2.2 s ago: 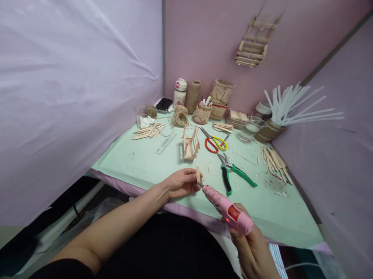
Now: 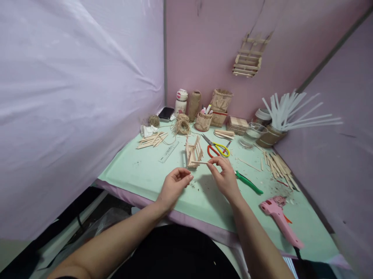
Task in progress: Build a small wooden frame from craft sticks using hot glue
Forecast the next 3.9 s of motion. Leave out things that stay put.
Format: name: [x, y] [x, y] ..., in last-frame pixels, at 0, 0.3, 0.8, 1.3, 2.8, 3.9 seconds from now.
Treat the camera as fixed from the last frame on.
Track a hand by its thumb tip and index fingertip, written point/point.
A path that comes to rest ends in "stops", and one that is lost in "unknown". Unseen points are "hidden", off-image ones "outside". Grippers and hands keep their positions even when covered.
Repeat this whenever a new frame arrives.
left hand: [195, 174]/[190, 172] [190, 165]/[184, 153] [193, 165]/[193, 141] [195, 164]/[198, 150] [192, 167]/[196, 157] [192, 167]/[196, 158]

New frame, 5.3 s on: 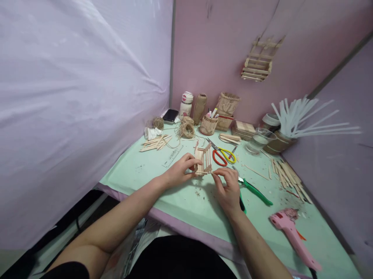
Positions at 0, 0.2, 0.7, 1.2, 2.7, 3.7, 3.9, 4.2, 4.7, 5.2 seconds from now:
short wooden craft stick: [204, 173] [204, 173] [204, 173] [204, 172] [207, 166] stops
left hand: [197, 174]/[203, 165] [197, 174]/[204, 166] [197, 174]/[204, 166] [198, 174]/[204, 163] [204, 167]/[209, 159] [202, 167]/[204, 157] stops
right hand: [214, 173]/[214, 175] [214, 173]/[214, 175] [214, 173]/[214, 174] [214, 172]/[214, 174] [216, 169]/[216, 171] [217, 167]/[217, 164] [217, 166]/[216, 167] stops

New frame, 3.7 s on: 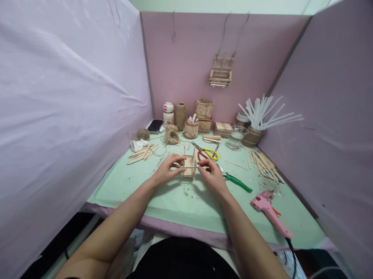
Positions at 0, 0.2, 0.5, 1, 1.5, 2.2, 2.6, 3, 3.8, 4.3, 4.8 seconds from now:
left hand: [185, 169]/[187, 159] [185, 168]/[187, 159] [185, 168]/[187, 160] [185, 168]/[187, 160] [185, 168]/[187, 160] [186, 168]/[187, 159] [186, 169]/[188, 159] [186, 168]/[188, 159] [186, 167]/[187, 159] [188, 182]/[183, 155] [188, 175]/[186, 159]
right hand: [199, 166]/[199, 164] [199, 166]/[198, 167] [199, 166]/[198, 169] [198, 167]/[198, 169] [199, 167]/[198, 170] [198, 166]/[197, 168] [198, 165]/[199, 163] [197, 165]/[201, 163] [196, 166]/[201, 163] [194, 172]/[200, 158] [192, 176]/[193, 159]

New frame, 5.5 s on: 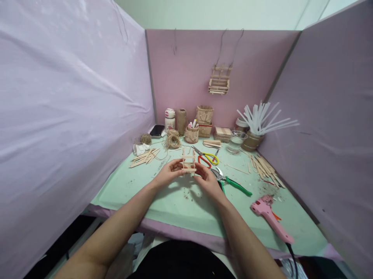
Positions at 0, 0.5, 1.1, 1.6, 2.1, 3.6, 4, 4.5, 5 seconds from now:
left hand: [188, 171]/[187, 159] [185, 167]/[187, 161] [175, 169]/[180, 162] [188, 177]/[178, 154] [181, 169]/[178, 155] [177, 165]/[180, 157] [177, 167]/[180, 157] [147, 151]/[149, 146] [145, 154]/[145, 154]
right hand: [194, 176]/[193, 163] [193, 177]/[192, 164] [191, 183]/[185, 176] [206, 171]/[203, 170] [209, 170]/[206, 169] [201, 180]/[196, 169] [224, 171]/[223, 165] [218, 172]/[215, 167] [215, 173]/[212, 168]

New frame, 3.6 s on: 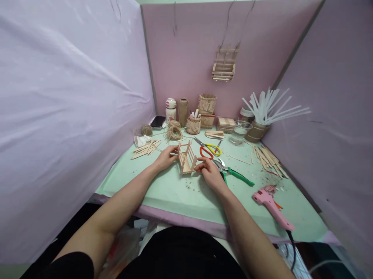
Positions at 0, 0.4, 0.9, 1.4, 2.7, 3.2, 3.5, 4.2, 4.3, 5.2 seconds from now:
wooden craft stick: hidden hidden hidden hidden [141, 134] [191, 175] [206, 177] [213, 183] [210, 184] [210, 185]
green-handled shears: [230, 173] [230, 173] [230, 173] [230, 173] [230, 173] [222, 173] [235, 188] [239, 207] [238, 208] [232, 209]
left hand: [178, 156]/[181, 148] [178, 158]/[181, 148] [147, 143]/[149, 138] [145, 145]/[145, 145] [149, 142]/[147, 142] [192, 185]/[192, 185] [208, 184]/[208, 183] [207, 189]/[210, 190] [202, 189]/[204, 191] [204, 185]/[204, 191]
right hand: [203, 171]/[198, 160] [226, 162]/[225, 156] [220, 163]/[217, 158] [218, 164]/[214, 159] [233, 184]/[240, 168] [224, 184]/[234, 169] [242, 200]/[230, 186] [243, 222]/[229, 202] [243, 221]/[231, 202] [235, 221]/[224, 210]

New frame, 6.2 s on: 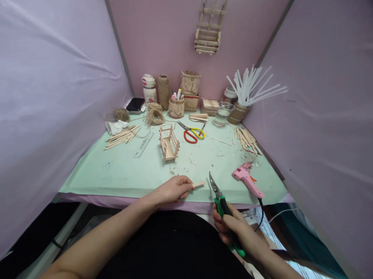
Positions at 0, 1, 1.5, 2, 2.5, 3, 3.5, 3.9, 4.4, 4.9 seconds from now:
wooden craft stick: [197, 186] [171, 165] [167, 160] [168, 154] stops
green-handled shears: [222, 208] [201, 157] [211, 159] stops
left hand: [199, 188]/[193, 192] [163, 166]/[164, 167] [159, 162]/[160, 163] [162, 156]/[158, 155] [160, 153]/[158, 153] [159, 153]/[160, 149] [160, 153]/[160, 151] stops
right hand: [218, 220]/[214, 213] [195, 160]/[204, 150] [180, 145]/[174, 141] [179, 146]/[171, 141] [179, 148]/[171, 141] [177, 150]/[171, 140] [176, 151]/[172, 140] stops

